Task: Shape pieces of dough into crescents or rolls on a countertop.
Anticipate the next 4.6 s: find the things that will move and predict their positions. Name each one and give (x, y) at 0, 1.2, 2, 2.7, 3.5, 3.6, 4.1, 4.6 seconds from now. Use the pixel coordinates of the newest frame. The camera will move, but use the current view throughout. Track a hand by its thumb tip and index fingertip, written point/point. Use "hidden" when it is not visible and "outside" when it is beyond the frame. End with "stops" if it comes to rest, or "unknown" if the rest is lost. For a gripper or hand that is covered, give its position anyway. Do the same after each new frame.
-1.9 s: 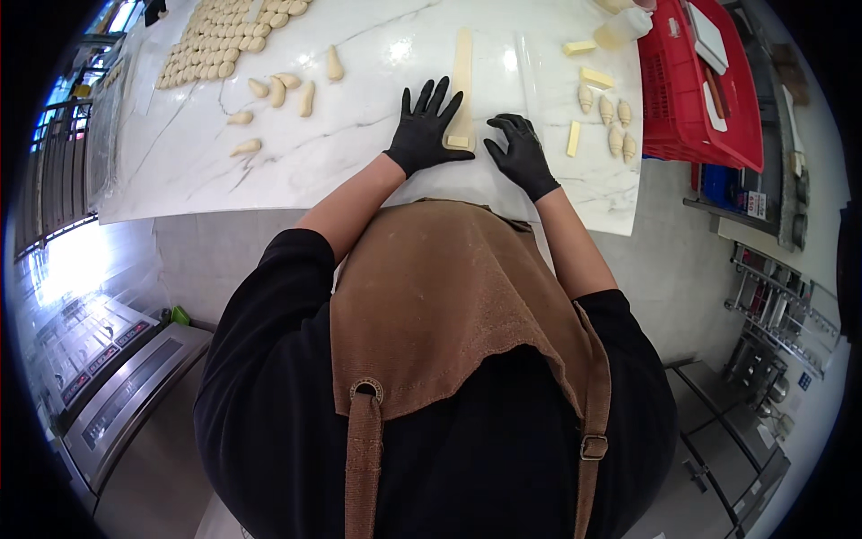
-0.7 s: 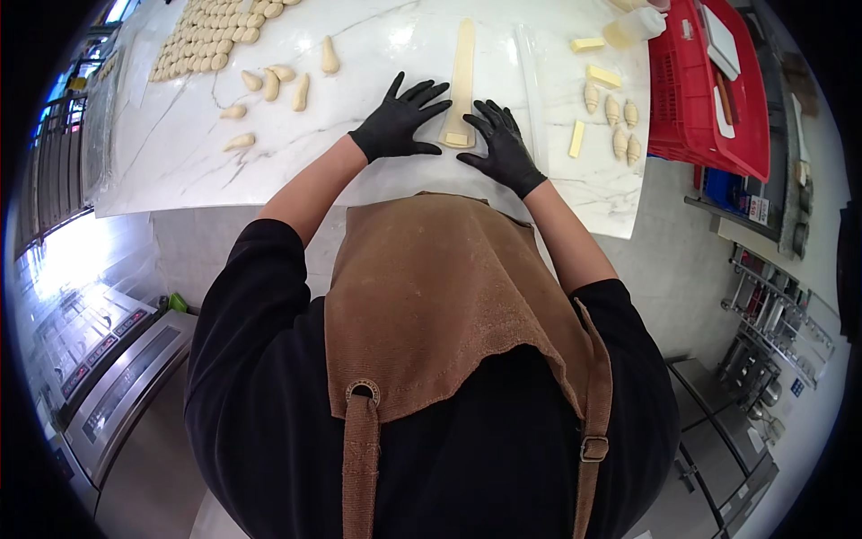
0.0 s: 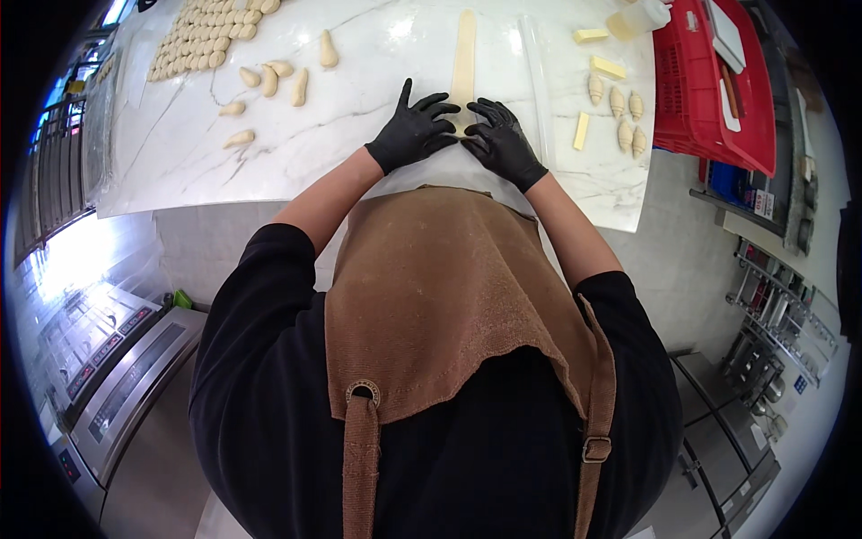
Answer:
long flat dough strip: (463, 81) (463, 71) (462, 75) (463, 77) (462, 68) (463, 81) (463, 75) (465, 63)
left hand: (449, 138)/(448, 130) (454, 127)/(453, 122) (448, 126)/(452, 117) (448, 118)/(454, 108) (472, 151)/(460, 109) (474, 151)/(457, 105) (478, 159)/(464, 109) (460, 75)/(434, 34)
right hand: (467, 139)/(468, 132) (466, 128)/(467, 122) (470, 128)/(466, 117) (474, 122)/(470, 109) (448, 143)/(468, 107) (447, 142)/(469, 104) (454, 150)/(468, 109) (452, 108)/(466, 73)

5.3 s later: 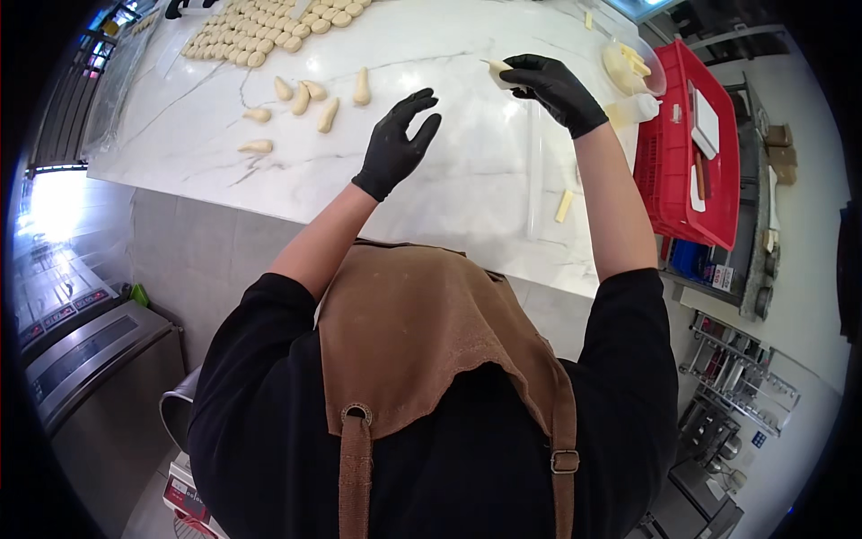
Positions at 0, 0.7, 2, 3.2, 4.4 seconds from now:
long flat dough strip: (502, 74) (479, 171) (463, 203) (477, 209) (483, 204)
left hand: (439, 125)/(436, 105) (467, 176)/(467, 183) (453, 194)/(436, 202) (461, 200)/(450, 205) (465, 209)/(445, 211)
right hand: (507, 74)/(503, 68) (502, 162)/(491, 157) (485, 198)/(464, 186) (496, 201)/(471, 180) (498, 208)/(472, 186)

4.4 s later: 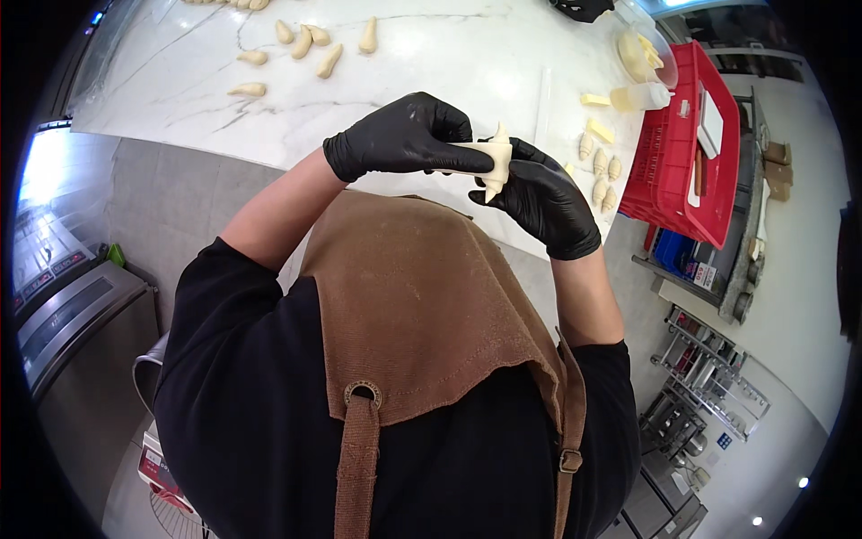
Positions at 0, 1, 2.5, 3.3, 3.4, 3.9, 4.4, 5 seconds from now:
long flat dough strip: (494, 162) (510, 163) (527, 156) (583, 179) stops
teardrop-shaped dough piece: (368, 36) (368, 36) (368, 36) (368, 36) (368, 36) (368, 36) (364, 34) (464, 124)
left hand: (475, 165)/(453, 165) (479, 159)/(466, 161) (504, 156)/(499, 159) (451, 155)/(436, 152) (453, 154)/(440, 151) (436, 125)/(433, 123) (372, 51)/(355, 42) (452, 133)/(451, 135)
right hand: (511, 167)/(484, 143) (528, 179)/(504, 138) (543, 163)/(522, 134) (572, 186)/(593, 184) (571, 185)/(594, 182) (565, 183)/(585, 173) (541, 168)/(552, 157) (466, 142)/(456, 143)

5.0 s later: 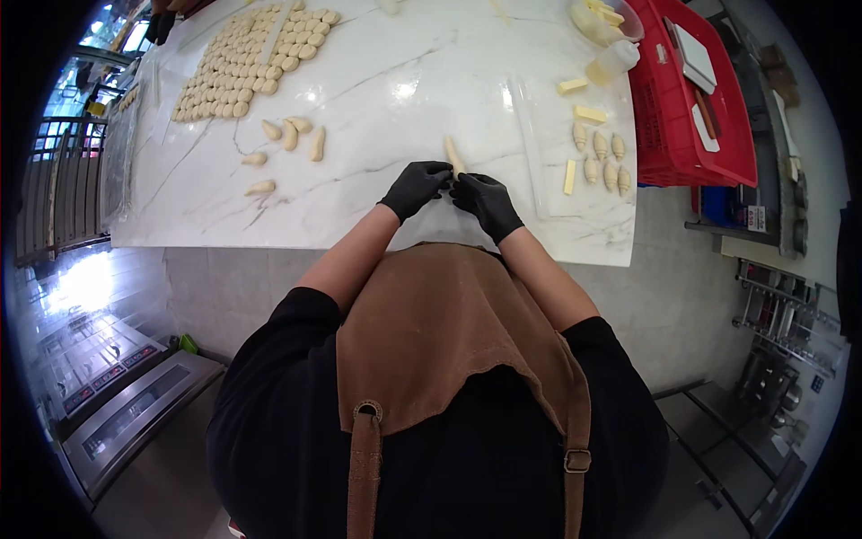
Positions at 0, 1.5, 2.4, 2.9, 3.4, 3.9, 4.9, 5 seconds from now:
clear rolling pin: (528, 146) (532, 153) (471, 153) (455, 190) (436, 182) (461, 179) (445, 177) (440, 180)
left hand: (447, 171)/(450, 173) (460, 169)/(447, 134) (449, 170)/(426, 129) (429, 189)/(432, 170) (418, 162)/(429, 134) (429, 209)/(427, 181) (434, 146)/(441, 121) (417, 161)/(424, 134)
right hand: (463, 176)/(456, 179) (529, 199)/(530, 198) (511, 171)/(521, 154) (491, 204)/(501, 177) (455, 208)/(465, 194) (501, 168)/(486, 145) (472, 205)/(487, 187) (467, 216)/(477, 197)

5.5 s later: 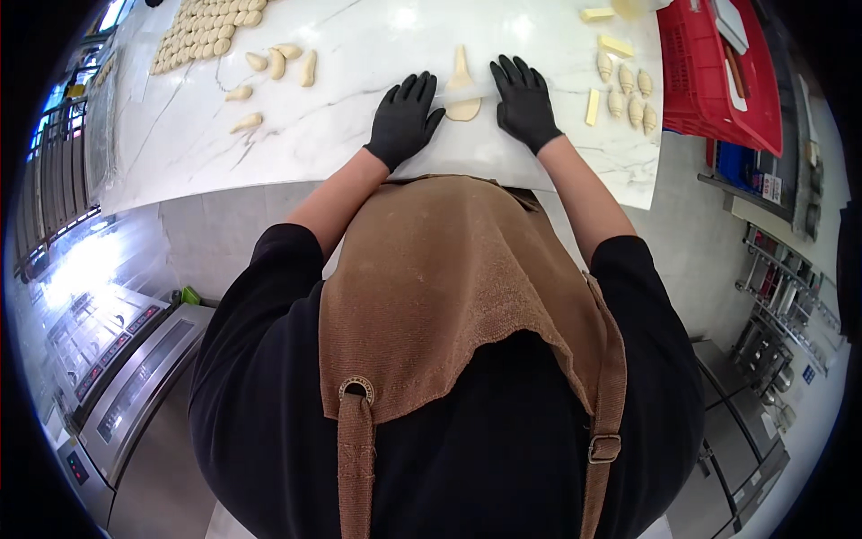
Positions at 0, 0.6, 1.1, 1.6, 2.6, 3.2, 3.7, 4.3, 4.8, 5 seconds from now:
teardrop-shaped dough piece: (462, 88) (462, 88) (462, 88) (468, 92) (471, 92) (469, 43) (477, 37) (469, 52) (474, 45) (462, 58)
clear rolling pin: (465, 94) (460, 109) (466, 115) (476, 106) hidden (483, 58) (484, 43) (464, 49) (469, 38) (475, 2)
left hand: (435, 115)/(438, 85) (440, 82)/(447, 57) (433, 110)/(429, 102) (486, 70)/(465, 66) (467, 91)/(472, 81) (480, 43)/(482, 45) (486, 39)/(484, 40) (486, 27)/(482, 29) (482, 18)/(479, 22) outside
right hand: (506, 100)/(496, 69) (490, 136)/(501, 117) (509, 137)/(505, 114) (506, 133)/(512, 109) unknown

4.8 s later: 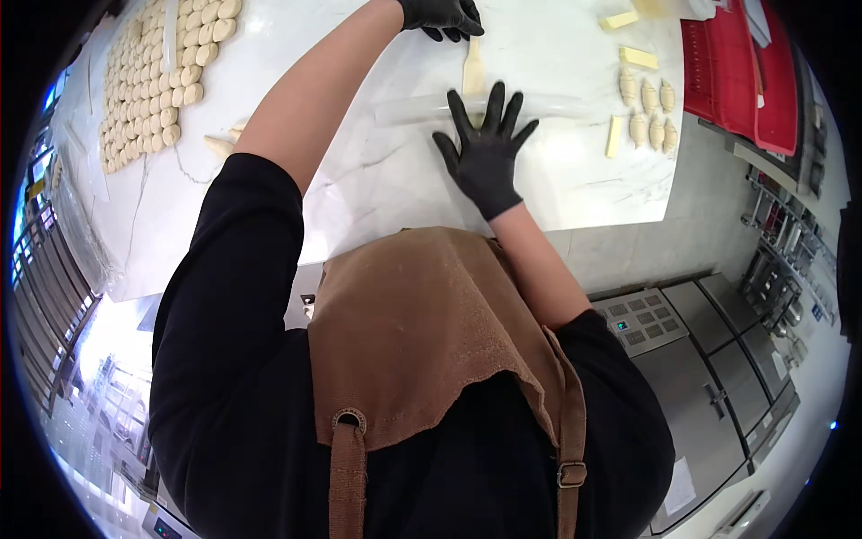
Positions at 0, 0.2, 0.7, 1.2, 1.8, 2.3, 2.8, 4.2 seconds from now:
teardrop-shaped dough piece: (474, 84) (465, 114) (496, 146) stops
clear rolling pin: (478, 106) (471, 35) (511, 5) (548, 80) stops
butter stick: (614, 136) (614, 136) hidden hidden (585, 156) (599, 124) (599, 143) (599, 143)
thin butter slice: hidden hidden hidden hidden hidden (567, 182) (512, 174) (498, 175)
left hand: (471, 29)/(467, 31) outside (490, 70)/(470, 27) (493, 50)/(473, 4) (569, 148)/(584, 128) (550, 184)/(554, 169) (491, 186)/(499, 174) (484, 187)/(483, 167)
right hand: (429, 122)/(445, 84) (420, 9)/outside (525, 27)/(529, 6) (577, 109)/(596, 103) (596, 164)/(584, 159) (597, 133)/(588, 123) (541, 177)/(522, 171) (518, 184)/(508, 170)

